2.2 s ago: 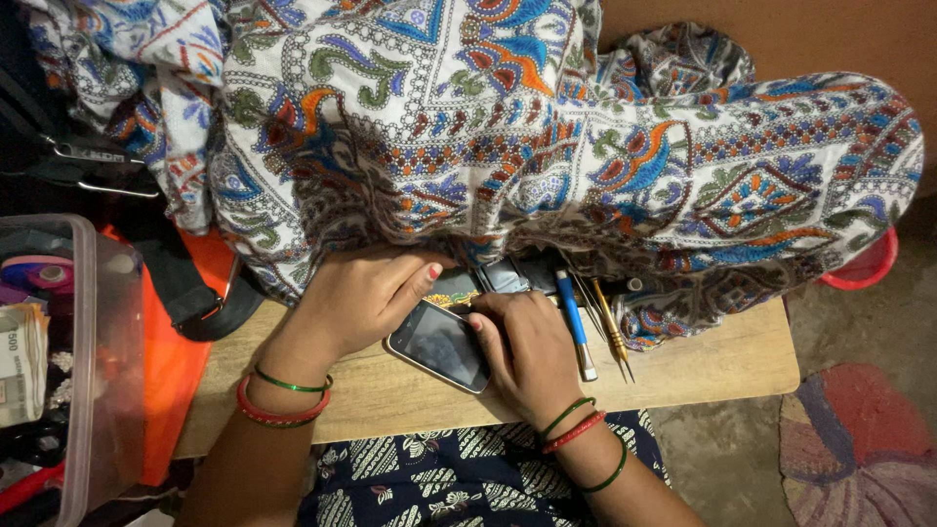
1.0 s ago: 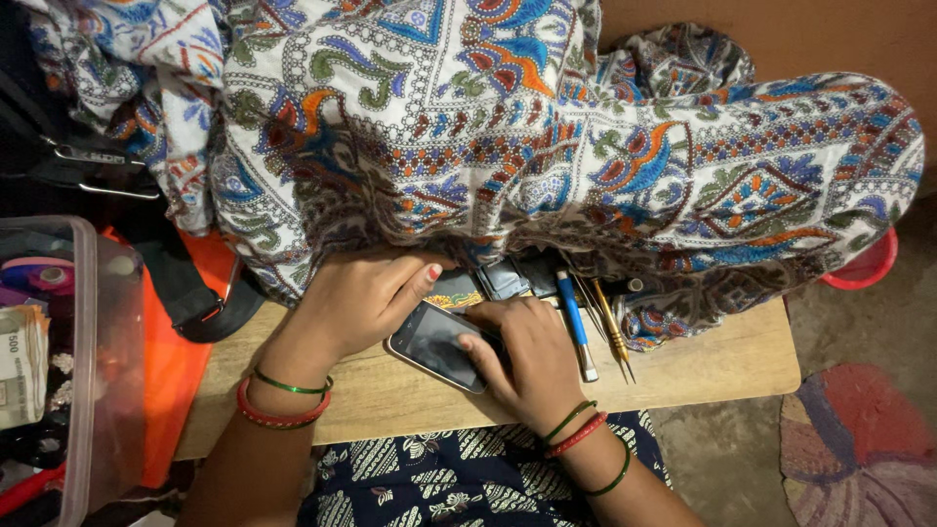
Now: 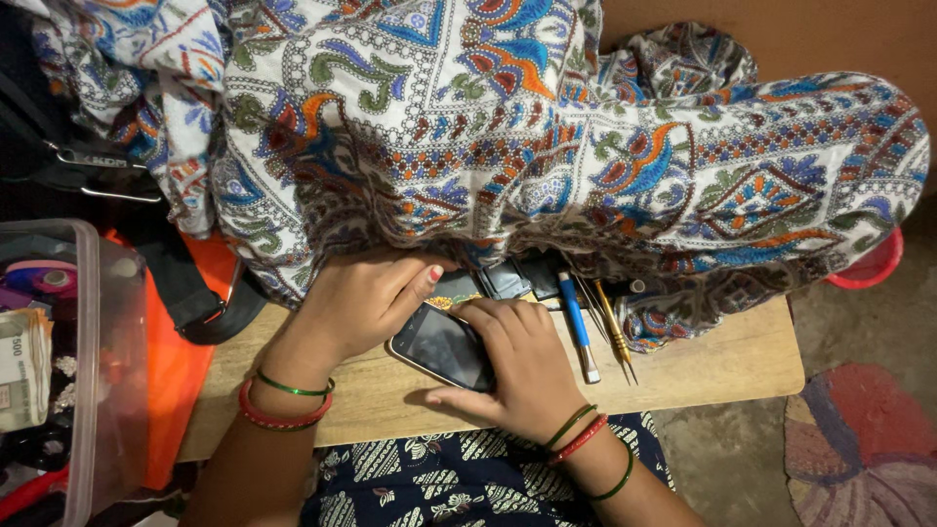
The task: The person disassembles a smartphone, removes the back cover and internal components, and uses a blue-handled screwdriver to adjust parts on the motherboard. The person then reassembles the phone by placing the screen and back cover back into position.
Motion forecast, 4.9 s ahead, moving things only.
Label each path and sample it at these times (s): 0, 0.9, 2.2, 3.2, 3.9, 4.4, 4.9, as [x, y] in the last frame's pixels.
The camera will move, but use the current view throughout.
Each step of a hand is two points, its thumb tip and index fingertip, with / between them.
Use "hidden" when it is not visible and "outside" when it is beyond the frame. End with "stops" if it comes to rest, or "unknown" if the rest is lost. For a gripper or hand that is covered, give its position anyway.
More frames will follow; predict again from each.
smartphone: [442, 348] [442, 348] [474, 300] [481, 312] [464, 315] [469, 312] [470, 310]
white plastic phone back frame: hidden hidden hidden [491, 301] [470, 311] stops
left hand: [434, 276]/[430, 276] [434, 275]/[419, 285] [463, 307]/[466, 263] [471, 314]/[490, 289] [478, 337]/[466, 281] [472, 340]/[465, 277] [471, 334]/[470, 271]
right hand: [429, 403]/[463, 307] [439, 384]/[453, 310] [536, 325]/[528, 283] [513, 338]/[517, 312] [477, 362]/[495, 305] [482, 342]/[492, 303] [479, 341]/[491, 304]

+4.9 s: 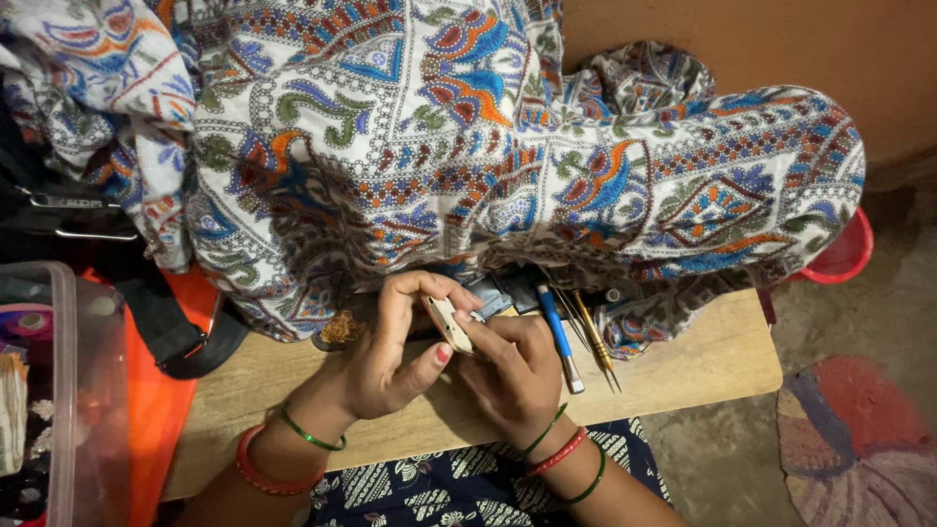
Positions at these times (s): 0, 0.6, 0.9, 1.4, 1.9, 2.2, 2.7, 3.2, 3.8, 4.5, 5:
smartphone: [445, 325] [447, 322] [448, 324] [444, 325] [449, 327] [449, 334] [455, 346] [454, 348] [451, 354] [460, 360] [454, 344]
white plastic phone back frame: [451, 324] [453, 321] [453, 323] [448, 323] [453, 326] [453, 334] [459, 346] [459, 348] [455, 354] [464, 360] [459, 345]
left hand: [446, 349]/[443, 287] [445, 346]/[444, 279] [449, 346]/[463, 288] [438, 345]/[458, 295] [432, 335]/[457, 299] [424, 315]/[437, 298] [427, 318]/[488, 323] [427, 321]/[467, 339] [427, 319]/[466, 343] [448, 391]/[473, 284] [463, 393]/[469, 290]
right hand: [458, 355]/[465, 318] [461, 355]/[464, 319] [461, 355]/[463, 319] [458, 355]/[458, 320] [462, 355]/[464, 319] [460, 366]/[462, 329] [459, 374]/[467, 344] [461, 375]/[468, 348] [458, 379]/[466, 352] [428, 417]/[469, 363] [470, 383]/[465, 345]

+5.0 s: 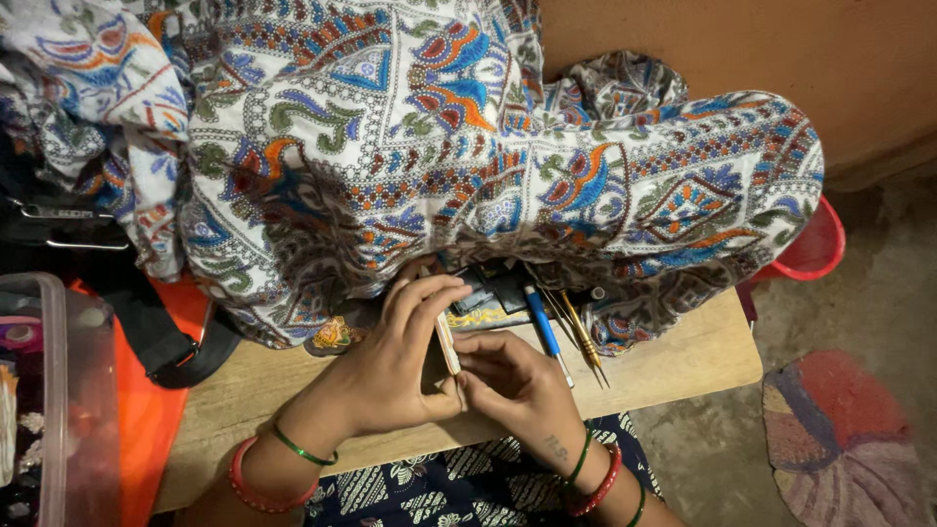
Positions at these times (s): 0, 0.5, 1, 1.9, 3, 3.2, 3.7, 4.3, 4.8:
smartphone: [447, 341] [456, 333] [457, 332] [467, 317] [442, 315] [442, 320] [439, 319] [445, 316] [451, 325]
white plastic phone back frame: [451, 341] [460, 336] [461, 334] [470, 316] [446, 312] [446, 317] [445, 316] [453, 311] [459, 322]
left hand: [456, 388]/[460, 287] [469, 405]/[481, 299] [475, 404]/[483, 302] [476, 409]/[476, 317] [456, 373]/[438, 260] [458, 368]/[440, 266] [449, 365]/[435, 265] [460, 366]/[427, 253] [453, 361]/[432, 264]
right hand: [463, 378]/[457, 342] [470, 387]/[464, 344] [466, 388]/[465, 352] [461, 369]/[476, 333] [447, 379]/[466, 341] [448, 382]/[465, 342] [440, 385]/[461, 347] [477, 349]/[467, 310] [484, 354]/[472, 323]

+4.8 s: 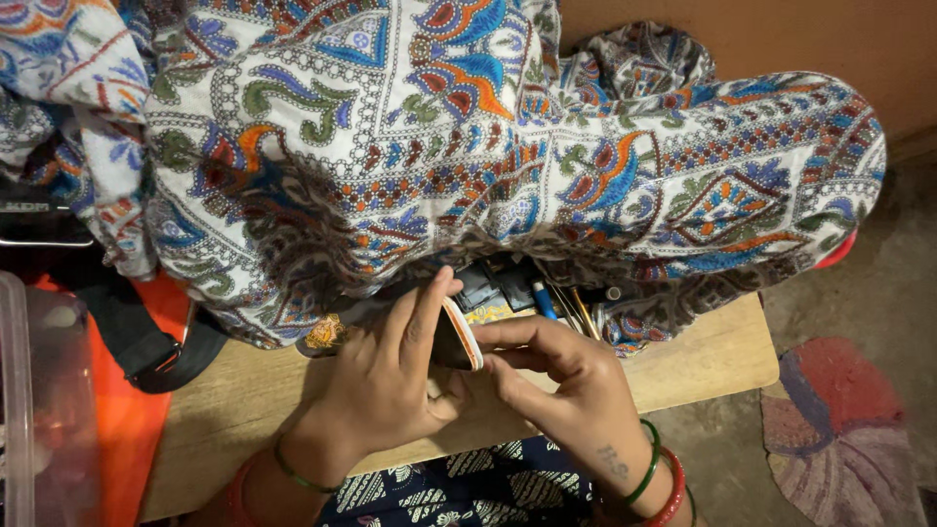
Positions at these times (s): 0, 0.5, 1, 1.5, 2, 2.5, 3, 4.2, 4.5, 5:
smartphone: [457, 335] [456, 335] [473, 347] [485, 358] [457, 333] [441, 331] [450, 332] [448, 325] stops
white plastic phone back frame: [466, 332] [466, 331] [483, 346] [494, 359] [467, 331] [448, 330] [455, 331] [457, 324] [454, 324] [462, 322]
left hand: [457, 371]/[437, 269] [469, 379]/[440, 271] [462, 374]/[464, 291] [472, 358]/[494, 310] [437, 319]/[442, 265] [430, 329]/[428, 286] [451, 349]/[431, 272] [458, 367]/[442, 273] stops
right hand: [493, 368]/[480, 332] [489, 376]/[479, 333] [491, 381]/[490, 347] [494, 389]/[492, 327] [486, 400]/[495, 342] [479, 403]/[479, 357] [479, 405]/[480, 358] [460, 377]/[478, 350] [451, 385]/[471, 329] [461, 384]/[469, 337]

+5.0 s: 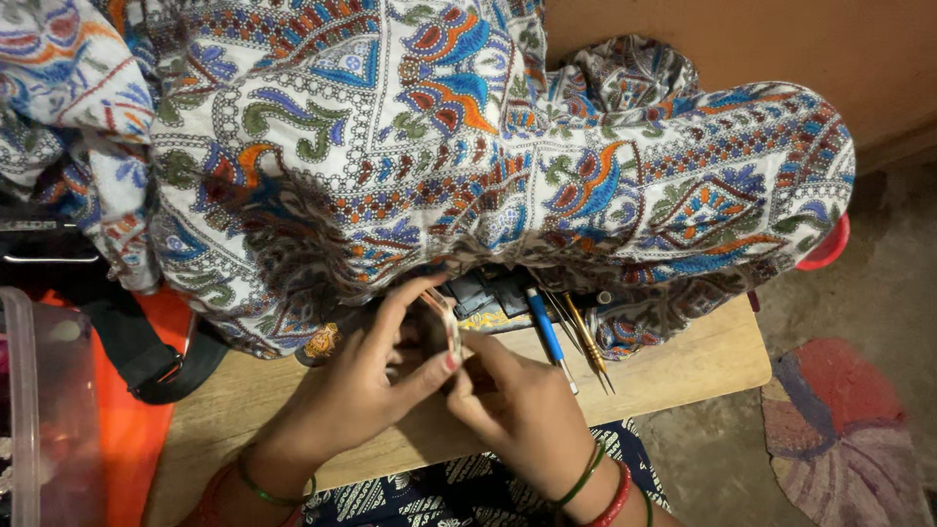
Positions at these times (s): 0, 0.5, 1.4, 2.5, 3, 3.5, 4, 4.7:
smartphone: [441, 328] [442, 345] [445, 345] [419, 344] [442, 365] [474, 340] [467, 330] [449, 356]
white plastic phone back frame: [449, 325] [458, 339] [470, 321] [445, 405] [444, 416] [445, 415] [403, 404] [380, 395]
left hand: [448, 365]/[433, 284] [444, 399]/[449, 283] [445, 407]/[434, 272] [387, 304]/[446, 316] [396, 315]/[461, 349] [460, 389]/[459, 302] [409, 397]/[429, 349] [381, 309]/[406, 286]
right hand: [451, 386]/[458, 340] [461, 393]/[462, 301] [488, 359]/[485, 295] [503, 369]/[497, 352] [506, 357]/[497, 313] [538, 343]/[539, 291] [524, 341]/[528, 284] [502, 348]/[492, 300]

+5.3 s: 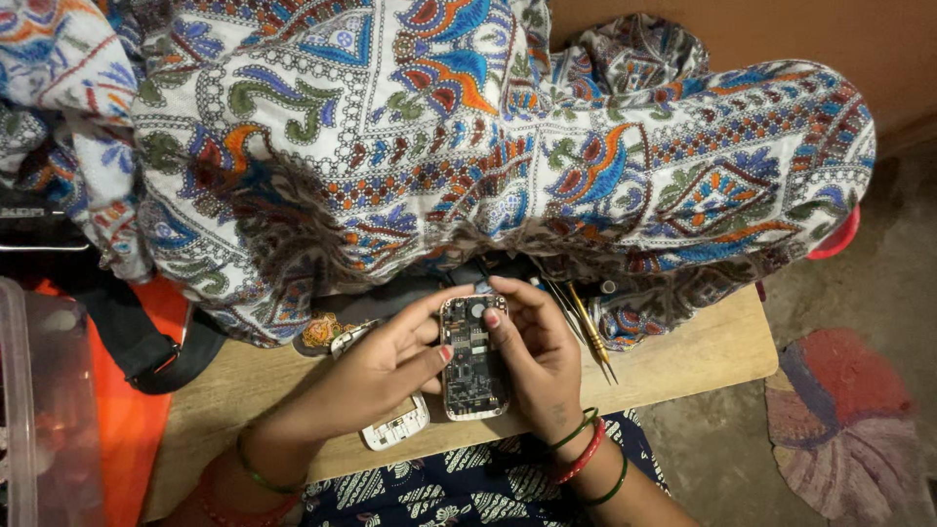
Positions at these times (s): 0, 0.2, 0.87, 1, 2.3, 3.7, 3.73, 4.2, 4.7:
right hand: [493, 319]/[494, 284] [482, 323]/[493, 300] [463, 337]/[466, 322] [464, 337]/[468, 322] [477, 349]/[474, 331] [467, 332]/[464, 315] [468, 332]/[465, 315] [494, 320]/[497, 301] [499, 326]/[498, 305]

